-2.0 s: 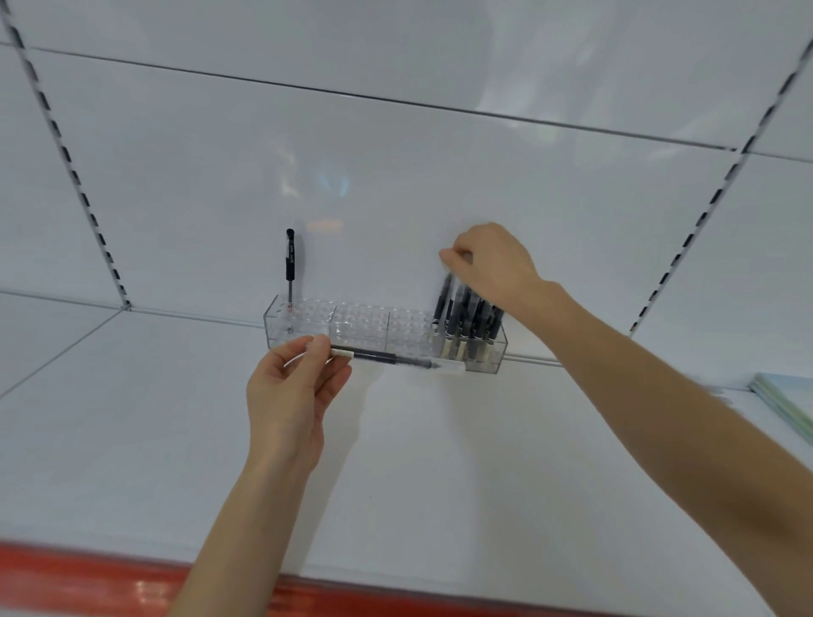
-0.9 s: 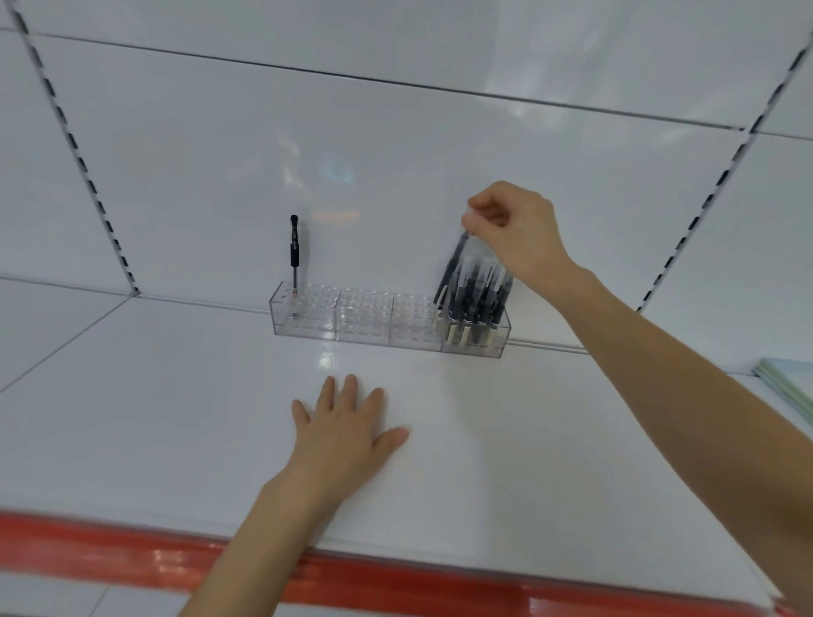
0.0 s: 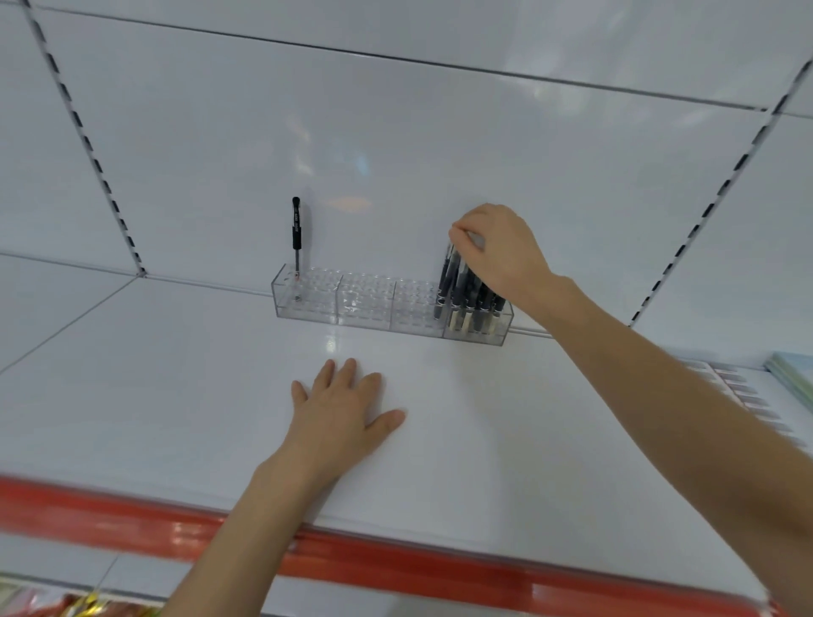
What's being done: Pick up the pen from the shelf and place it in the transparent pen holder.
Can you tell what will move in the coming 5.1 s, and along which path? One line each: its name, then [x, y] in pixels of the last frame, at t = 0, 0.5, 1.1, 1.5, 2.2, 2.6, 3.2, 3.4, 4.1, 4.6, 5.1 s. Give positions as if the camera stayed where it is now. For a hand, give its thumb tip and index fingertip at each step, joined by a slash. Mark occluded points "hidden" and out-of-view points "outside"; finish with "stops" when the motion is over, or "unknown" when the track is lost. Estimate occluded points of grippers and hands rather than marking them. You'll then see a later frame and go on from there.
left hand: [399, 406]/[379, 374] [177, 433]/[157, 398] unknown
right hand: [458, 228]/[463, 245] [287, 257]/[287, 231] outside outside outside outside outside outside outside outside outside

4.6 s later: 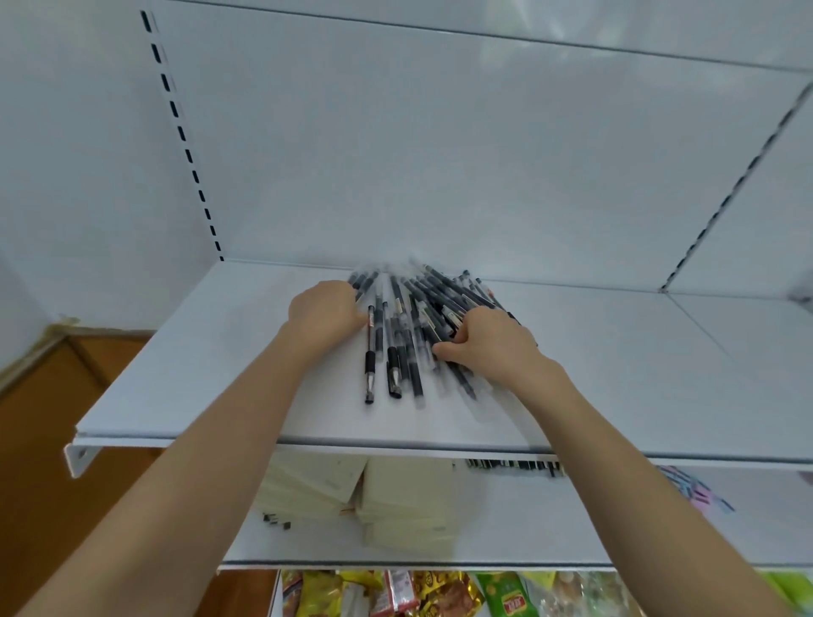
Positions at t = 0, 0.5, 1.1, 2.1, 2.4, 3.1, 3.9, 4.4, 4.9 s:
black gel pen with clear cap: hidden [451, 276] [434, 285] [645, 300] outside outside outside outside hidden
bunch of black pens: [349, 293] [326, 279] [363, 290] [531, 308] [771, 387] outside outside outside outside
left hand: [354, 306]/[344, 315] [358, 253]/[340, 268] [382, 245]/[368, 265] [594, 236]/[582, 269] outside outside outside outside outside
right hand: [440, 341]/[476, 348] [455, 265]/[442, 286] [438, 275]/[423, 290] [716, 339]/[725, 334] outside outside outside outside outside

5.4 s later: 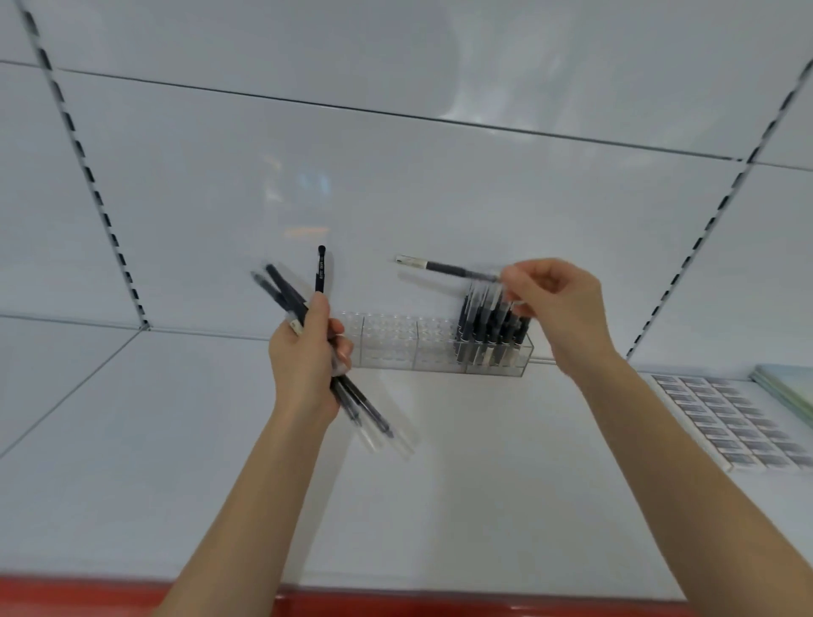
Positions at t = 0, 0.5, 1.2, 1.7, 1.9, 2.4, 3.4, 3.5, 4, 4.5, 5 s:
bunch of black pens: [324, 356] [326, 356] [371, 361] [374, 369] [376, 373] [361, 380] [367, 384] [368, 384] [372, 392] [366, 400] [360, 402]
black gel pen with clear cap: hidden hidden [388, 292] [441, 274] [446, 278] [466, 287] [459, 307] [458, 307] hidden hidden hidden
black gel pen with clear cap: hidden hidden hidden hidden hidden [365, 308] [385, 307] [393, 300] [447, 278] [466, 300] [458, 313]
left hand: [323, 292]/[323, 316] [338, 300]/[331, 321] [401, 307]/[416, 322] [410, 322]/[410, 338] [412, 327]/[411, 340] [384, 317]/[391, 320] [391, 325]/[389, 332] [390, 324]/[388, 330] [400, 319]/[402, 330] [371, 326]/[388, 329] [373, 323]/[390, 327]
right hand: [505, 270]/[510, 269] [461, 230]/[468, 222] [425, 235]/[420, 245] [458, 233]/[469, 207] [481, 206]/[483, 201] [475, 236]/[470, 225] [470, 261]/[467, 272] [465, 264]/[466, 276] [481, 225]/[488, 212] [479, 248]/[481, 236] [468, 263]/[471, 267]

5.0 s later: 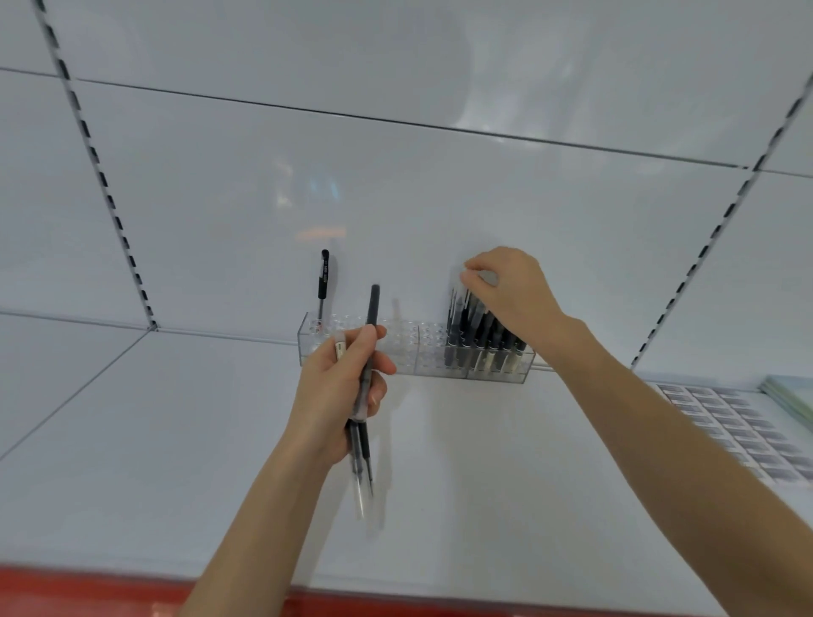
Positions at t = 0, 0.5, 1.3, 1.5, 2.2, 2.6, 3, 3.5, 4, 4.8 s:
bunch of black pens: [358, 405] [354, 427] hidden hidden hidden hidden hidden hidden hidden hidden
black gel pen with clear cap: [368, 347] [423, 305] [466, 263] [454, 264] [447, 285] [443, 300] [442, 304] [443, 310] hidden hidden
black gel pen with clear cap: hidden [361, 440] [353, 413] [359, 410] [369, 390] [374, 389] [374, 388] [373, 392] [379, 357] [453, 293]
black gel pen with clear cap: hidden [349, 433] [321, 424] [324, 424] [325, 422] [327, 419] [326, 417] [326, 423] [332, 405] [327, 417]
left hand: [372, 326]/[389, 331] [383, 324]/[392, 344] [335, 349]/[347, 335] [339, 336]/[353, 336] [353, 341]/[350, 334] [355, 338]/[345, 325] [352, 334]/[339, 324] [353, 338]/[339, 328] [336, 308]/[317, 315] [323, 340]/[332, 341]
right hand: [469, 268]/[472, 273] [454, 256]/[454, 253] [457, 230]/[470, 199] [445, 217]/[453, 206] [451, 239]/[455, 221] [450, 248]/[449, 251] [456, 250]/[451, 260] [449, 257]/[452, 268] [411, 335]/[409, 346] [475, 245]/[474, 221]

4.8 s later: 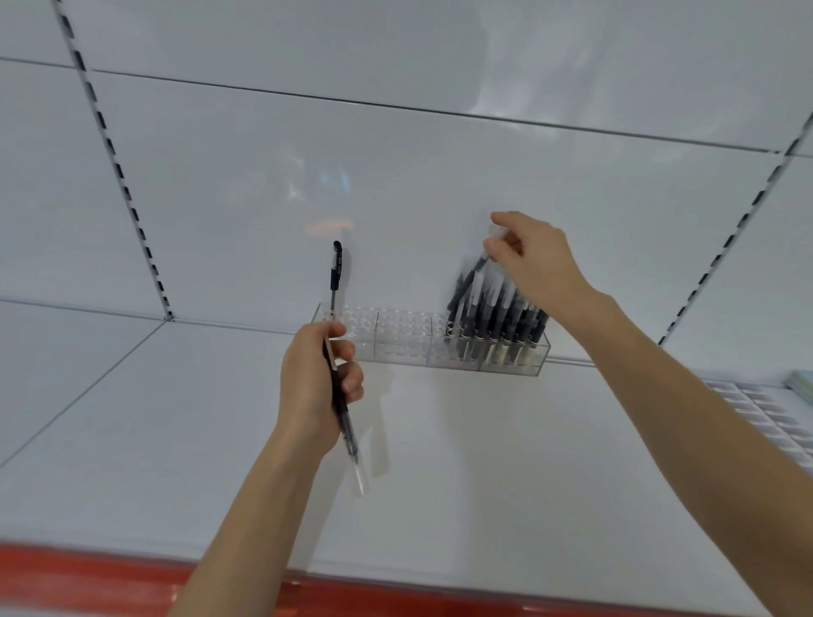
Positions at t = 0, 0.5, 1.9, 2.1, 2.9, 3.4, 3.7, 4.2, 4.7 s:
black gel pen with clear cap: [340, 407] [344, 393] [485, 263] [469, 289] hidden hidden hidden hidden hidden
left hand: [336, 331]/[345, 332] [338, 316]/[350, 311] [425, 426]/[399, 387] [417, 466]/[393, 413] [399, 428]/[372, 416] [102, 582]/[78, 532] outside unknown
right hand: [489, 234]/[489, 210] [486, 231]/[476, 214] [520, 226]/[529, 219] [483, 234]/[486, 227] [480, 278]/[476, 248] [235, 387]/[229, 360] outside outside outside

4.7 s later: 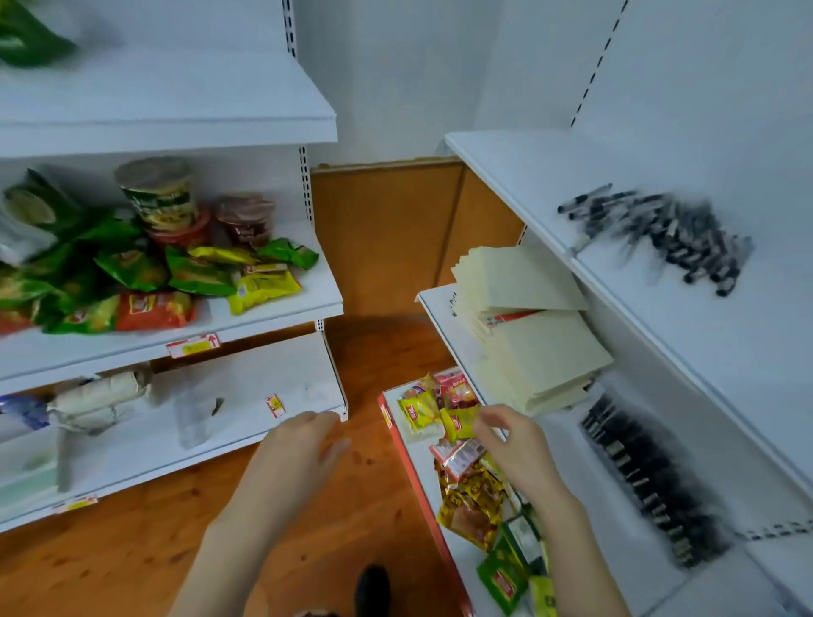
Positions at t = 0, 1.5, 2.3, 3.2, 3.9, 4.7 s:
handful of black pens: hidden [607, 205] [602, 215] [606, 181] [629, 176] [673, 151]
black gel pen with clear cap: hidden hidden hidden [689, 198] [702, 176] [704, 159]
black gel pen with white label: hidden hidden hidden [622, 170] [618, 192] [618, 192]
left hand: [353, 425]/[346, 396] [627, 209]/[593, 199] [615, 209]/[613, 192] [621, 188]/[614, 172] [652, 180]/[644, 172] [713, 130]/[702, 146]
right hand: [475, 416]/[474, 404] [642, 221]/[655, 229] [651, 239]/[655, 251] [669, 216]/[665, 223] [685, 189]/[679, 187] [693, 178]/[678, 178]

